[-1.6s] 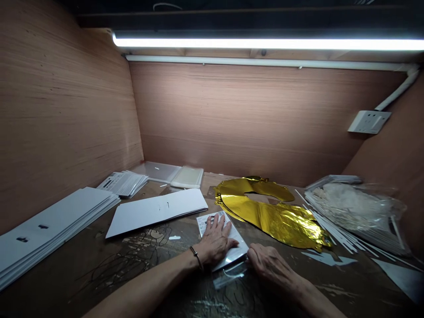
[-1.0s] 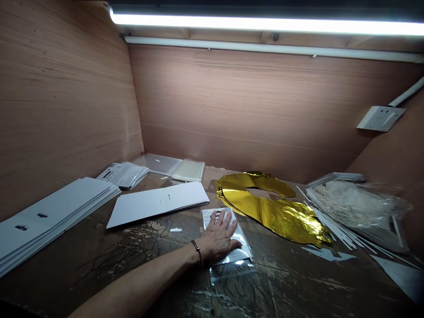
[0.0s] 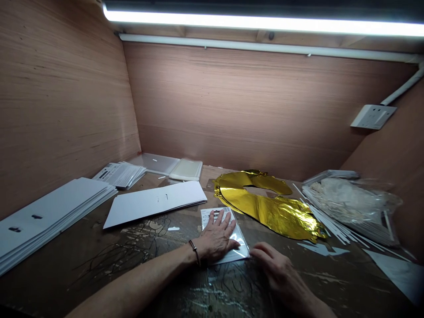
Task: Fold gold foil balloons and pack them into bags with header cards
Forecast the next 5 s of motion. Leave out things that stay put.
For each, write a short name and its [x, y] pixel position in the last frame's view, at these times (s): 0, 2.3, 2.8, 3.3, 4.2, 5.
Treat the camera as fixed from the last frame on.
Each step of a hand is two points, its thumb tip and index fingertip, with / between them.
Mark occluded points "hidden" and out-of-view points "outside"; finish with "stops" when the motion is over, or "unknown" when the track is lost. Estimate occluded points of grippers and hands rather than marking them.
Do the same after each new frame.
gold foil balloon: [267, 209] [267, 209] [267, 209] [267, 200] [258, 191] [339, 169]
left hand: [240, 244]/[236, 223] [174, 150]/[175, 149] [230, 172]/[230, 176] [229, 197]/[227, 187] [232, 169]/[233, 175] unknown
right hand: [263, 265]/[248, 261] [191, 184]/[188, 185] unknown

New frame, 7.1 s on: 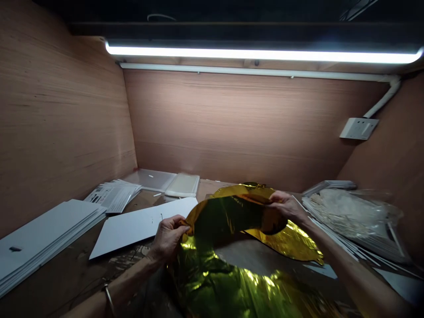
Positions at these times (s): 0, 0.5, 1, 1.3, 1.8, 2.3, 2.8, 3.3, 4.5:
gold foil balloon: [235, 252] [248, 290] [252, 292] [253, 297] [240, 301] [248, 302] [249, 300] [245, 292] [242, 281]
left hand: [190, 228]/[191, 228] [180, 255]/[182, 234] [193, 277]/[190, 250] [182, 270]/[192, 261] [179, 269]/[192, 252] outside/[221, 278] outside/[223, 276] [190, 254]/[183, 254] [192, 249]/[191, 240]
right hand: [269, 200]/[271, 204] [326, 304]/[313, 303] [323, 304]/[311, 294] [333, 306]/[318, 296] [326, 315]/[310, 314] [319, 293]/[316, 280] [311, 284]/[316, 284] outside/[248, 285] [303, 287]/[299, 290]

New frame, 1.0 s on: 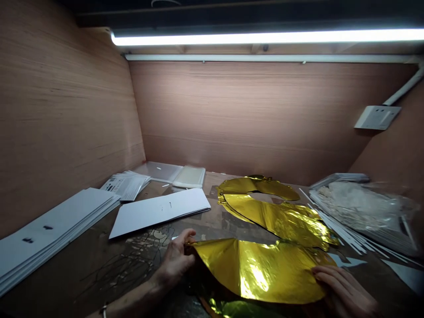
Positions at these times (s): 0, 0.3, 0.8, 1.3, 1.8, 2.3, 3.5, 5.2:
gold foil balloon: [255, 272] [257, 276] [244, 279] [252, 281] [252, 280] [249, 272] [246, 263] [225, 260]
left hand: [200, 257]/[198, 234] [190, 250]/[199, 244] [188, 250]/[199, 236] outside/[227, 259] [223, 305]/[228, 258] [197, 238]/[191, 238] [199, 233]/[198, 225] [210, 233]/[211, 220]
right hand: [324, 286]/[313, 276] [333, 288]/[319, 279] [326, 295]/[310, 294] [321, 277]/[319, 265] [313, 268]/[318, 269] [263, 303]/[252, 266] [305, 270]/[301, 273] [277, 265]/[278, 275]

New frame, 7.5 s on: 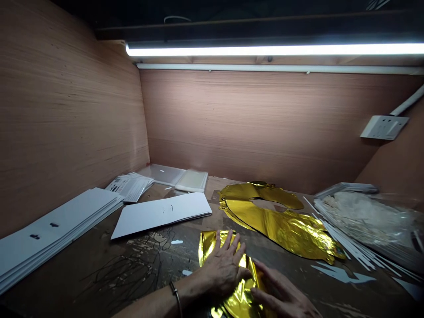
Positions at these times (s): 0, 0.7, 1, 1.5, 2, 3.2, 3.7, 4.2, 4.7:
gold foil balloon: [231, 274] [226, 269] [222, 266] [227, 279] [223, 261] [219, 249] [218, 252] [223, 253] [225, 254]
left hand: [251, 273]/[247, 245] [225, 230]/[230, 224] [224, 236]/[227, 226] [222, 232]/[229, 229] [217, 228]/[228, 227] [223, 274]/[224, 265] [217, 275]/[223, 268] [226, 306]/[237, 251] [227, 287]/[234, 251]
right hand: [269, 316]/[252, 291] [243, 263]/[245, 273] [232, 259]/[235, 261] outside [226, 261]/[226, 263] [240, 257]/[238, 262] [226, 259]/[221, 237] [230, 248]/[225, 230] [237, 266]/[228, 241]

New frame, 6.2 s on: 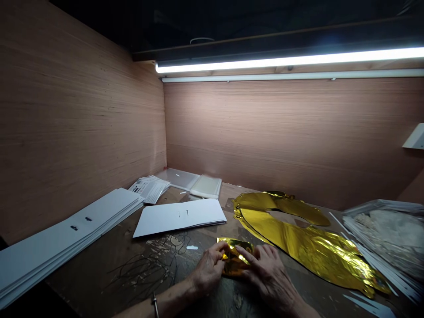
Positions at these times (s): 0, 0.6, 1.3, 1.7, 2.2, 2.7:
gold foil balloon: [235, 257] [235, 258] [241, 255] [239, 276] [248, 265] [258, 253]
long white backing card: [180, 216] [180, 216] [180, 216] [180, 216] [183, 215] [192, 218]
left hand: [222, 262]/[236, 261] [229, 276]/[237, 261] [232, 262]/[233, 261] [236, 246]/[228, 251] [184, 235]/[184, 215] [187, 230]/[190, 226]
right hand: [245, 273]/[236, 248] [242, 282]/[230, 256] [244, 260]/[240, 262] [241, 258]/[253, 266] unknown

